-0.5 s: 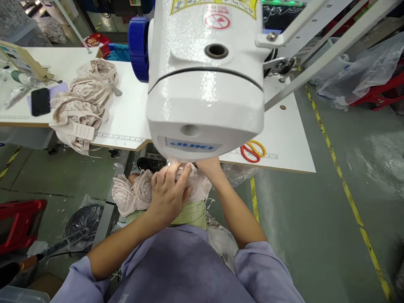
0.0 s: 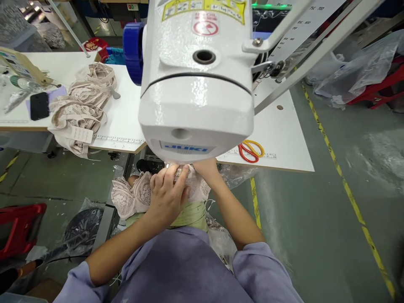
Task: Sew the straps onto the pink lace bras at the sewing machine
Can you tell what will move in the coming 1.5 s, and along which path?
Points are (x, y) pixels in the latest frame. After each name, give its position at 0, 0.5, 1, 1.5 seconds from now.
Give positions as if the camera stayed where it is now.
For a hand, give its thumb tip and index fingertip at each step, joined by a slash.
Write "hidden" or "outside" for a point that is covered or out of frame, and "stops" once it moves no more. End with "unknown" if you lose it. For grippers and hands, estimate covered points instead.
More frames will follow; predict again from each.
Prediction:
pink lace bra: (193, 183) (191, 183) (183, 184) (182, 182)
left hand: (186, 185)/(187, 167) (184, 186)/(186, 169) (172, 175)/(167, 163) (173, 173)/(167, 165)

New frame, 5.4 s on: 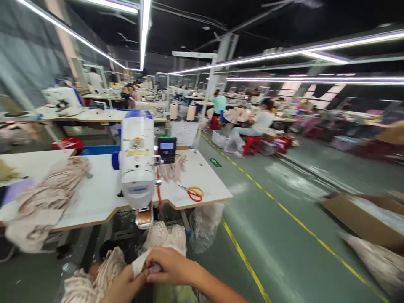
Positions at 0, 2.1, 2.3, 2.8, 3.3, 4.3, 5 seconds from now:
pink lace bra: (161, 246) (147, 250) (149, 249) (149, 250) (148, 249) (153, 243) (154, 241)
right hand: (146, 283)/(144, 271) (151, 259)/(151, 262) (155, 264)/(153, 265) (159, 268)/(157, 267) (155, 263)/(154, 268) (159, 255)/(158, 252) (157, 257)/(157, 255)

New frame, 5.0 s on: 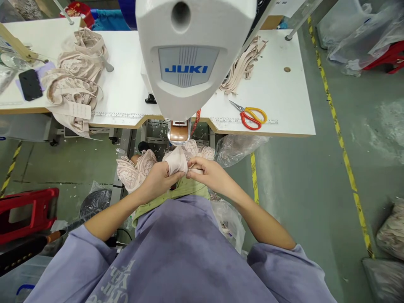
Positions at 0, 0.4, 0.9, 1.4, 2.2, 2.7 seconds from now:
pink lace bra: (186, 158) (187, 157) (185, 155) (178, 159) (170, 140) (170, 142)
left hand: (184, 172)/(180, 178) (185, 169)/(180, 174) (187, 162)/(183, 164) (134, 164)/(150, 133) (171, 155)/(179, 140) (177, 149)/(181, 136)
right hand: (187, 173)/(187, 171) (185, 171)/(186, 172) (187, 165)/(185, 167) (185, 151)/(183, 153) (186, 133)/(182, 134) (187, 133)/(183, 134)

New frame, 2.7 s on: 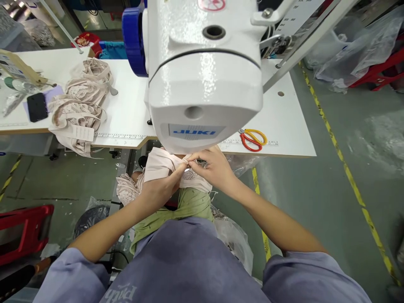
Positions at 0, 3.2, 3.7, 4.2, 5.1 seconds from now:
pink lace bra: (174, 170) (178, 168) (176, 169) (199, 191) (191, 189)
left hand: (182, 178)/(185, 163) (181, 177)/(181, 156) (185, 181)/(171, 155) (199, 220)/(198, 199) (187, 204)/(179, 213)

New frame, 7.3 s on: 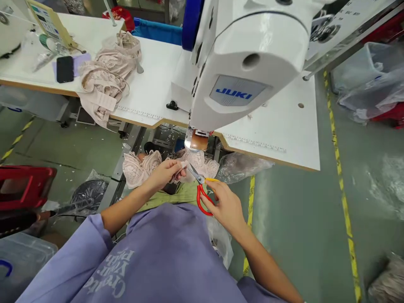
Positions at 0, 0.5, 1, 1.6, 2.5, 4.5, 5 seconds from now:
pink lace bra: (194, 166) (192, 165) (192, 165) (187, 164) (192, 169) (187, 147) (186, 148)
red and yellow handled scissors: (203, 189) (203, 189) (196, 189) (206, 187) (262, 129) stops
left hand: (186, 165)/(183, 173) (184, 169)/(182, 175) (184, 164)/(179, 174) (181, 163)/(179, 173) (192, 184)/(197, 173) (190, 162)/(195, 141) (188, 163)/(191, 142)
right hand: (203, 195)/(204, 184) (204, 194)/(201, 184) (199, 196)/(196, 182) (207, 193)/(206, 183) (215, 162)/(214, 168) (207, 124)/(202, 118) (215, 126)/(211, 124)

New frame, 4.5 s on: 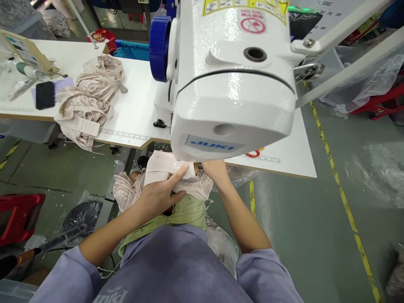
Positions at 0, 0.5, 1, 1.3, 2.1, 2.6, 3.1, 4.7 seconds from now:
pink lace bra: (177, 175) (176, 175) (177, 175) (178, 175) (190, 198) (196, 202) (193, 202) (197, 186)
left hand: (183, 191)/(185, 166) (179, 192)/(181, 168) (183, 192)/(185, 169) (184, 192)/(187, 169) (205, 235)/(200, 206) (195, 241)/(196, 210) (188, 217)/(187, 219) (168, 184)/(171, 176)
right hand: (196, 149)/(190, 142) (204, 150)/(200, 147) (205, 163)/(202, 161) (203, 167)/(200, 166) (203, 195)/(198, 194) (208, 205)/(202, 206) (198, 220)/(193, 222) unknown

